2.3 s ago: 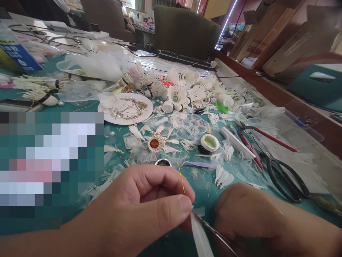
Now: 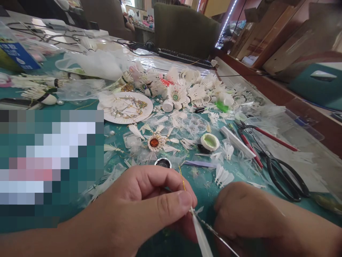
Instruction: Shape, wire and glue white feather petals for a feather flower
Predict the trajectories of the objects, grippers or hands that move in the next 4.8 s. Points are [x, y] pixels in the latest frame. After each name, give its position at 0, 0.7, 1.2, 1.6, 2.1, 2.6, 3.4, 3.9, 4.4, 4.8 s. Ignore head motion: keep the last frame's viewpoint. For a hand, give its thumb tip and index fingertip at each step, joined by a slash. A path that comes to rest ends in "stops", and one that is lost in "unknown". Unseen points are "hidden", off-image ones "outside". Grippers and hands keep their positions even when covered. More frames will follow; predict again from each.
white feather petal on gold wire: [199, 230] [198, 232] [196, 231] [195, 231] [195, 235] [195, 236] [192, 234] [192, 233] [190, 197] [187, 186]
small silver scissors: [216, 235] [210, 232] [209, 229] [210, 227] [209, 230] [208, 231] [209, 225] [216, 177] [198, 187] [200, 189]
left hand: [197, 196]/[193, 212] [199, 199]/[192, 217] [198, 202]/[191, 219] [194, 202]/[188, 222] [199, 201]/[189, 221] [199, 202]/[189, 220] [201, 202]/[188, 221] [194, 194]/[190, 217] [179, 171]/[180, 184] [176, 162]/[177, 174]

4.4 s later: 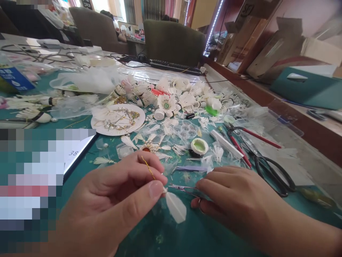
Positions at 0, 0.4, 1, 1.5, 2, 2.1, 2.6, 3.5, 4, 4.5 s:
white feather petal on gold wire: [172, 202] [167, 191] [167, 182] [161, 177] [157, 181] [157, 181] [156, 182] [160, 176] [207, 201] [214, 212]
left hand: [164, 179]/[162, 191] [161, 170]/[160, 181] [162, 169]/[163, 174] [149, 166]/[145, 165] [145, 167]/[140, 171] [146, 167]/[139, 170] [146, 168]/[142, 169] [154, 166]/[153, 173] [223, 199]/[215, 206] outside
right hand: [195, 194]/[205, 201] [200, 207]/[203, 200] [210, 171]/[195, 172] [221, 172]/[207, 176] [233, 169]/[213, 172] [232, 162]/[211, 165] [232, 143]/[219, 145] [242, 126]/[228, 123] [230, 135]/[220, 127] [227, 142]/[218, 131]

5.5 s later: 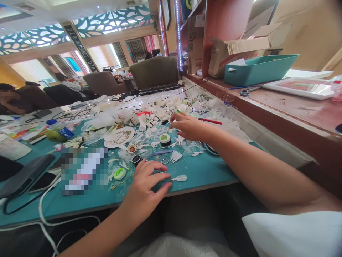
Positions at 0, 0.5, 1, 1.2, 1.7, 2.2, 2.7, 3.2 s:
left hand: [167, 180]/[170, 180] [134, 159]/[140, 157] [107, 162]/[109, 161] [108, 163]/[111, 160] [108, 167]/[111, 165] [99, 168]/[105, 169] [90, 169]/[102, 167] [100, 168]/[105, 163]
right hand: [178, 133]/[170, 130] [189, 109]/[188, 101] [196, 122]/[197, 117] [194, 124]/[195, 119] [190, 123]/[190, 117] [179, 115]/[180, 110] [186, 105]/[187, 99] [208, 139]/[209, 134]

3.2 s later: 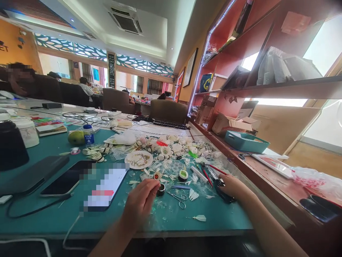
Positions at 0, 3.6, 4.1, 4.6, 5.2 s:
large black scissors: [221, 188] [226, 175] [192, 208] [194, 212] [212, 197]
sheer white fabric piece: hidden hidden hidden [156, 218] [176, 207]
right hand: [217, 185]/[217, 180] [212, 170]/[211, 168] [179, 229]/[177, 200] [172, 227]/[177, 207] [193, 205]/[192, 194]

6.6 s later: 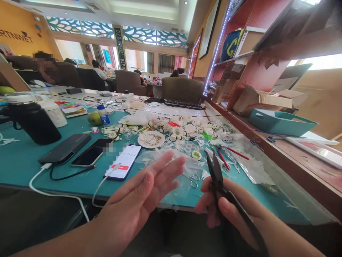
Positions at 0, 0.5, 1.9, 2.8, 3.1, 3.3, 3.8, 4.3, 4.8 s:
large black scissors: [224, 196] [233, 180] [203, 231] [193, 235] [191, 235] [193, 232] [194, 228] [194, 223] [195, 221]
sheer white fabric piece: [184, 182] [183, 188] [174, 180] [175, 176] [177, 179] [178, 182] [179, 181] [178, 179] [175, 180]
left hand: [151, 164]/[169, 152] [173, 210]/[181, 170] [151, 163]/[169, 157] [167, 173]/[169, 150] [170, 188]/[172, 151] [175, 193]/[176, 153] [178, 196]/[178, 157] [177, 193]/[176, 156] [174, 181]/[172, 154]
right hand: [217, 196]/[202, 190] [207, 183]/[219, 175] outside/[179, 247] outside outside/[175, 241] outside/[176, 239] outside/[179, 244] [187, 249]/[182, 238] [179, 243]/[189, 239]

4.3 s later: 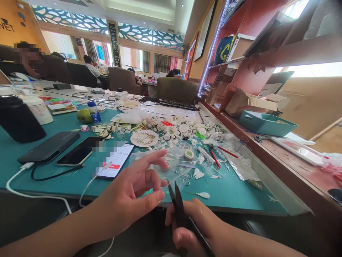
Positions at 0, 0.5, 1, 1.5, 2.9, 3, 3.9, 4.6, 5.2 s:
left hand: [167, 188]/[167, 153] [164, 178]/[164, 151] [165, 175]/[163, 150] [159, 174]/[163, 149] [162, 181]/[166, 155] [163, 182]/[167, 155] [164, 185]/[169, 158] [165, 188]/[169, 157] [166, 190]/[170, 158]
right hand: [175, 242]/[171, 233] [167, 238]/[178, 235] [185, 256]/[172, 229] [183, 251]/[171, 236] [184, 238]/[172, 238] [184, 235]/[173, 234] [179, 235]/[173, 230] [173, 239]/[178, 230] [173, 240]/[175, 227]

